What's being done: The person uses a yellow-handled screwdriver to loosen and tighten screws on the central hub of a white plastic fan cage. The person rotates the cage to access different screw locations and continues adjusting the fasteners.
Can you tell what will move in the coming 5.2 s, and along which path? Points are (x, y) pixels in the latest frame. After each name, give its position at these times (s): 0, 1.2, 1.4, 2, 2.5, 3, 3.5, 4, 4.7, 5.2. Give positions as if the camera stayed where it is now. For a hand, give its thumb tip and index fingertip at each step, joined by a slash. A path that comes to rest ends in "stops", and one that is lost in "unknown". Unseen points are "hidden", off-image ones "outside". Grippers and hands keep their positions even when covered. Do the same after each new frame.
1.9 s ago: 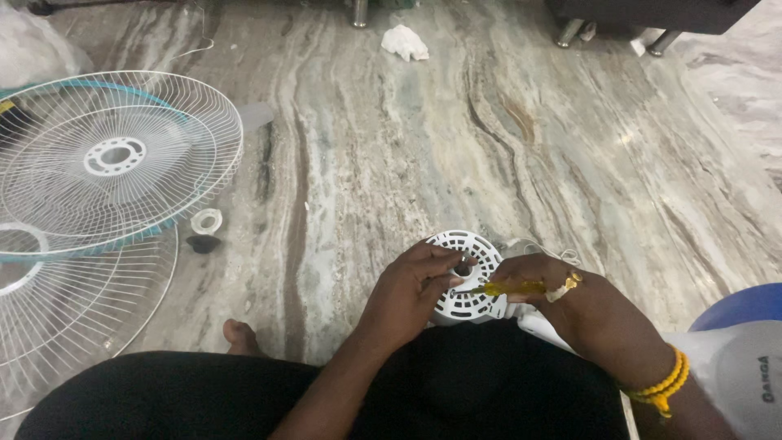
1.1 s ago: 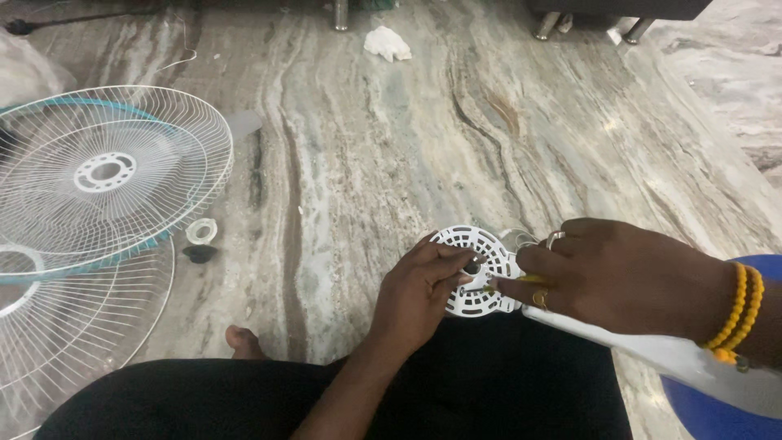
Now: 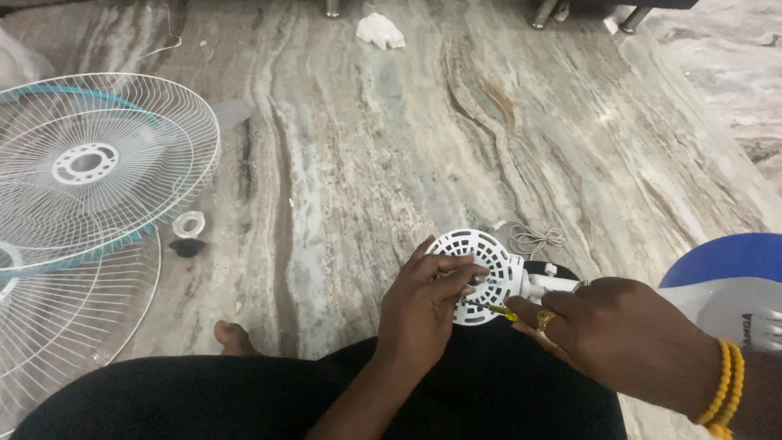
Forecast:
yellow-handled screwdriver: (510, 314) (522, 315) (517, 310) (515, 313) (510, 312) (502, 308) (512, 321) (497, 304) (490, 308) (502, 324)
left hand: (458, 290)/(480, 269) (464, 291)/(484, 274) (462, 288)/(478, 270) (469, 291)/(481, 258) (466, 287)/(480, 266) (464, 290)/(483, 273) (472, 296)/(491, 280) (461, 296)/(474, 271) (461, 292)/(479, 271) (471, 292)/(488, 276)
right hand: (543, 345)/(518, 306) (562, 339)/(513, 300) (563, 343)/(521, 308) (549, 341)/(520, 308) (548, 342)/(513, 310) (529, 330)/(523, 311) (540, 353)/(532, 328) (513, 331)/(529, 312) (533, 329)/(520, 310) (547, 349)/(508, 316)

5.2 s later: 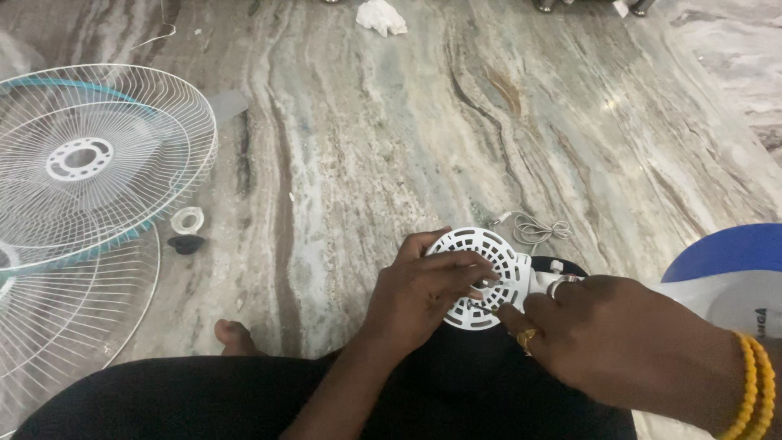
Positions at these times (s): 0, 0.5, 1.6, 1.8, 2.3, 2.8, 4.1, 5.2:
yellow-handled screwdriver: (510, 317) (518, 320) (526, 319) (524, 318) (528, 321) (528, 321) (591, 252) (520, 225)
white fan body with round slotted hub: (477, 277) (481, 277) (481, 273) (482, 274) (485, 276) (487, 278) (481, 296) (479, 287)
left hand: (479, 284)/(495, 268) (488, 293)/(503, 272) (481, 286)/(496, 269) (484, 292)/(501, 274) (489, 291)/(500, 274) (488, 292)/(502, 279) (475, 302)/(486, 293) (491, 311)/(481, 269)
right hand: (556, 342)/(516, 309) (534, 350)/(526, 320) (586, 354)/(535, 315) (577, 355)/(531, 317) (575, 365)/(545, 314) (578, 356)/(523, 310) (598, 272)/(563, 243) (523, 245)/(490, 230)

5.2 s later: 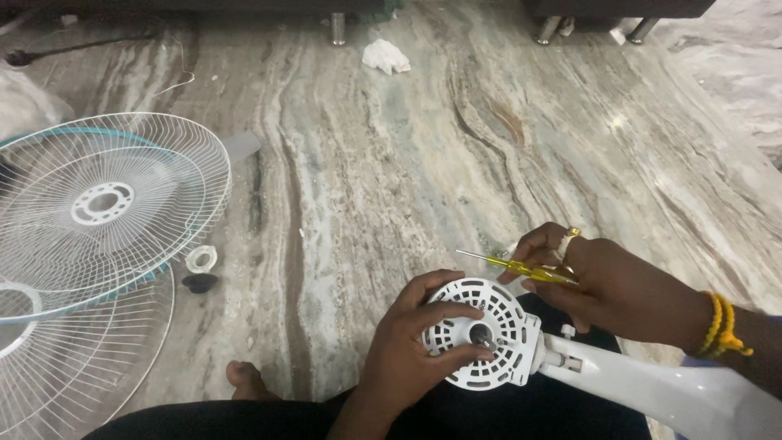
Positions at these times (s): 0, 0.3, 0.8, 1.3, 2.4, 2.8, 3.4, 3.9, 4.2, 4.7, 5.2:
yellow-handled screwdriver: (518, 268) (542, 282) (551, 304) (548, 311) (512, 321) (507, 302) (499, 303) (499, 292) (507, 290) (509, 283) (504, 278)
left hand: (493, 359)/(480, 315) (492, 366)/(476, 323) (507, 367)/(474, 297) (502, 363)/(473, 308) (453, 309)/(470, 284) (486, 316)/(489, 284) (479, 306)/(496, 277) (476, 302)/(490, 285) (480, 305)/(495, 283) (482, 298)/(491, 286) (486, 294)/(493, 275)
right hand: (522, 289)/(489, 273) (542, 312)/(525, 282) (554, 329)/(544, 301) (550, 339)/(540, 319) (508, 343)/(497, 307) (512, 331)/(499, 293) (507, 336)/(486, 296) (518, 320)/(485, 273) (522, 316)/(494, 269) (526, 319)/(492, 254) (538, 292)/(495, 250)

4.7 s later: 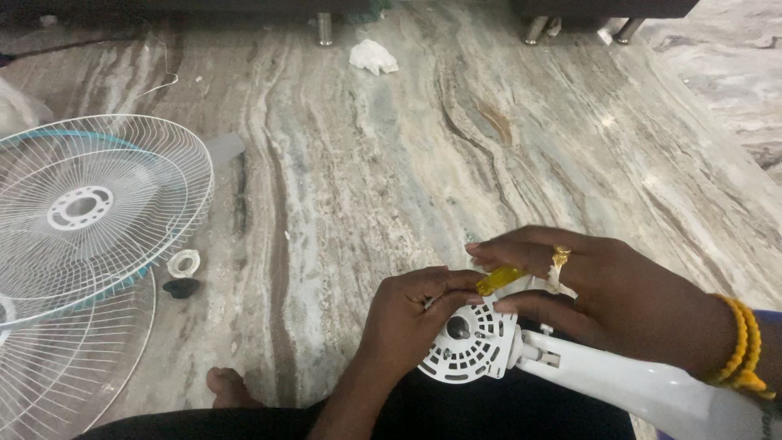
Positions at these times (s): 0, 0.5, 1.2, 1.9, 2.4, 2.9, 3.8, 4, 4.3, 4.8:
yellow-handled screwdriver: (495, 281) (490, 276) (504, 282) (511, 282) (501, 289) (506, 296) (499, 295) (503, 292) (501, 289) (497, 289)
left hand: (468, 297)/(478, 284) (473, 292)/(480, 274) (471, 294)/(483, 277) (473, 296)/(491, 276) (478, 298)/(485, 284) (482, 300)/(493, 284) stops
right hand: (511, 317)/(477, 253) (524, 291)/(480, 248) (513, 312)/(510, 264) (517, 306)/(513, 278) (523, 329)/(477, 277) (539, 325)/(515, 283) (536, 320)/(507, 288) (541, 322)/(509, 283) (541, 311)/(510, 275) (536, 313)/(500, 279)

